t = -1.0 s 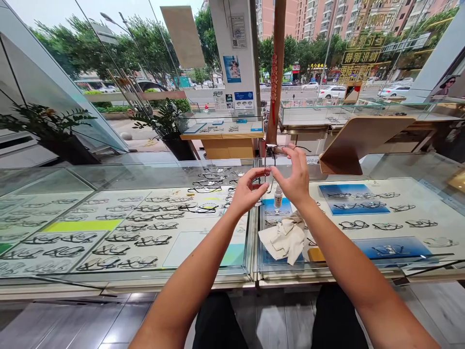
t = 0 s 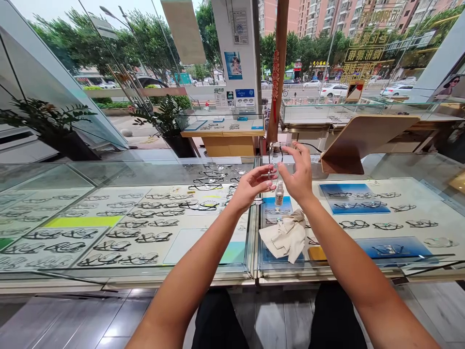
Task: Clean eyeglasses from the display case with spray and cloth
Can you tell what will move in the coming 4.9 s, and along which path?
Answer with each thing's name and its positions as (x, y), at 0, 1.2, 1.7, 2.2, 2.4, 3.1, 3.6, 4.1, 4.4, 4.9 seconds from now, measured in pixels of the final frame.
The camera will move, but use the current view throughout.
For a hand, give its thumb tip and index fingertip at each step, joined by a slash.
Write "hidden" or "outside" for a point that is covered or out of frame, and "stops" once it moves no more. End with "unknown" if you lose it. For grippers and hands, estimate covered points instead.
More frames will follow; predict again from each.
black half-rim eyeglasses: (275, 165) (260, 165) (263, 160) (274, 163) (288, 154) (295, 150) (280, 163) (261, 176) (259, 179) (259, 180)
small white spray bottle: (279, 195) (279, 195) (279, 195) (279, 195) (279, 195) (266, 179) (244, 175) (246, 175) (242, 175) (242, 175)
left hand: (273, 183)/(273, 168) (259, 171)/(254, 160) (266, 177)/(261, 162) (274, 184)/(260, 164) (281, 189)/(269, 166) (273, 183)/(272, 177) (236, 154)/(250, 178) (248, 162)/(252, 174) (251, 165)/(251, 176) (251, 166)/(250, 176)
right hand: (280, 163)/(282, 149) (286, 164)/(288, 167) (276, 166)/(274, 160) (270, 169)/(264, 166) (282, 160)/(274, 160) (293, 152)/(285, 155) (276, 162)/(271, 170) (262, 177)/(258, 187) (259, 182)/(257, 190) (260, 182)/(257, 190)

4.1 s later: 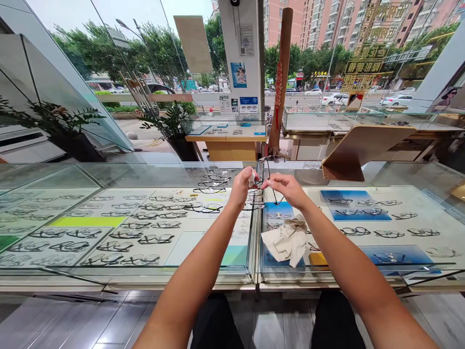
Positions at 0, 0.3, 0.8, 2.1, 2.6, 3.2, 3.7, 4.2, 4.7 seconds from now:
black half-rim eyeglasses: (265, 180) (263, 184) (263, 184) (290, 165) (294, 165) (296, 163) stops
small white spray bottle: (251, 178) (248, 179) (248, 179) (279, 194) stops
beige cleaning cloth: (287, 242) (287, 242) (287, 242) (287, 242) (287, 242) (289, 246) (286, 241) (286, 238) (280, 228)
left hand: (253, 167)/(256, 178) (255, 169)/(255, 180) (255, 171)/(254, 180) (278, 201)/(277, 193) (276, 186)/(267, 180) (304, 236)/(300, 231) (289, 216)/(281, 225) (289, 215)/(285, 221) (282, 196)/(272, 204)
right hand: (266, 182)/(262, 191) (263, 185)/(260, 194) (264, 186)/(261, 194) (292, 161)/(285, 165) (297, 159)/(290, 162) stops

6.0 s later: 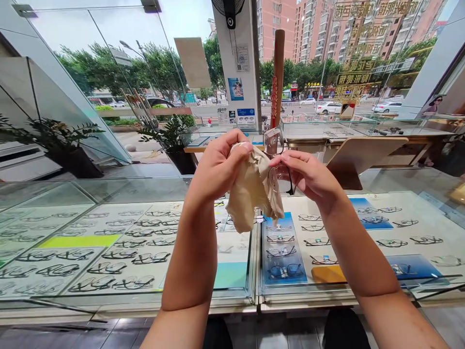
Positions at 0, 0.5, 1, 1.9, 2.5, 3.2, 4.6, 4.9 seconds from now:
black half-rim eyeglasses: (279, 157) (284, 152) (295, 136) (301, 136) (302, 136) (296, 136) stops
beige cleaning cloth: (254, 189) (262, 185) (286, 177) (281, 186) (278, 188) (288, 183) (285, 178) (283, 175)
left hand: (257, 144)/(244, 157) (259, 150)/(253, 156) (276, 146)/(266, 149) (287, 153)/(285, 165) (286, 162)/(272, 170) (295, 160)/(291, 166) (299, 160)/(292, 160) (289, 152)/(293, 160)
right hand: (279, 156)/(271, 164) (277, 152)/(273, 160) (289, 148)/(280, 152) (300, 141)/(284, 147) (306, 140)/(291, 145) (294, 144)/(279, 151) (291, 144)/(293, 151) (291, 145)/(290, 150)

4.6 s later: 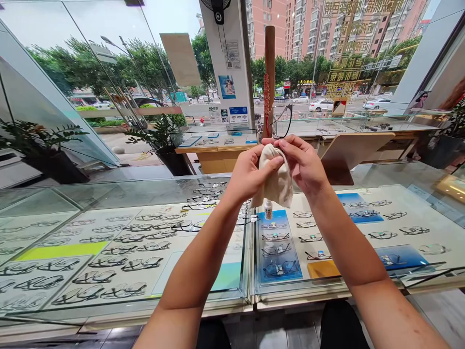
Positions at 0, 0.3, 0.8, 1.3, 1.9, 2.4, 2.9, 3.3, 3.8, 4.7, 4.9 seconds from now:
black half-rim eyeglasses: (280, 132) (281, 132) (273, 154) (272, 158) (278, 156) (277, 156) (270, 156) (284, 147) (284, 157) (271, 133) (262, 125)
beige cleaning cloth: (275, 176) (272, 173) (256, 167) (259, 168) (263, 166) (264, 167) (259, 165) (230, 176) (239, 160) (212, 150) (205, 148)
left hand: (287, 158)/(282, 158) (277, 150)/(282, 158) (250, 134)/(260, 151) (268, 163)/(265, 153) (276, 156)/(268, 146) (263, 145)/(264, 151) (248, 132)/(259, 146) (242, 131)/(231, 153) (277, 172)/(263, 118) unknown
right hand: (279, 141)/(282, 148) (278, 142)/(278, 148) (273, 160)/(276, 165) (271, 163)/(275, 170) (276, 158)/(282, 169) (274, 159)/(282, 169) (271, 163)/(277, 172) (285, 146)/(285, 158) (284, 152)/(289, 164) (336, 115)/(321, 132) (333, 123)/(319, 125)

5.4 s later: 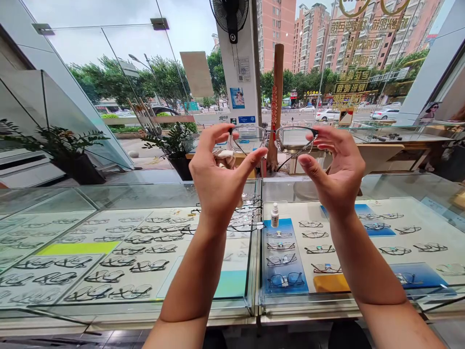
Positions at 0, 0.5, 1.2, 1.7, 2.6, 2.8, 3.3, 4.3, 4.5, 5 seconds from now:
beige cleaning cloth: (226, 159) (233, 162) (229, 159) (230, 158) (237, 171) (236, 171) (235, 166) (235, 159) stops
left hand: (268, 156)/(238, 126) (268, 163)/(242, 133) (266, 158)/(242, 128) (268, 162)/(242, 123) (260, 153)/(242, 125) (259, 155)/(243, 125) (263, 160)/(243, 127) (268, 156)/(251, 130) (269, 156)/(251, 130) (269, 156)/(242, 126)
right hand: (296, 157)/(310, 128) (301, 157)/(312, 126) (306, 147)/(310, 125) (301, 152)/(314, 127) (318, 140)/(311, 150) (320, 142)/(318, 151) (323, 139)/(321, 143) (300, 156)/(319, 127) (300, 157)/(316, 127) (298, 159)/(313, 127)

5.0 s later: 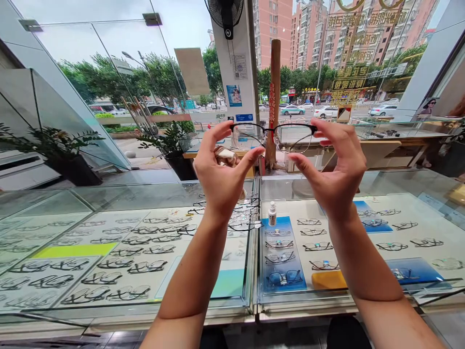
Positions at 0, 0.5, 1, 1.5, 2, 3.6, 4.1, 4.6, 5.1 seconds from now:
beige cleaning cloth: (226, 156) (227, 158) (228, 160) (230, 159) (234, 157) (238, 160) (236, 161) (235, 162) (235, 166)
right hand: (293, 157)/(308, 124) (287, 159)/(304, 121) (292, 152)/(301, 124) (293, 151)/(301, 123) (292, 155)/(311, 115) (316, 135)/(311, 132) (316, 136)/(309, 128) (315, 135)/(308, 130) (316, 132)/(304, 131)

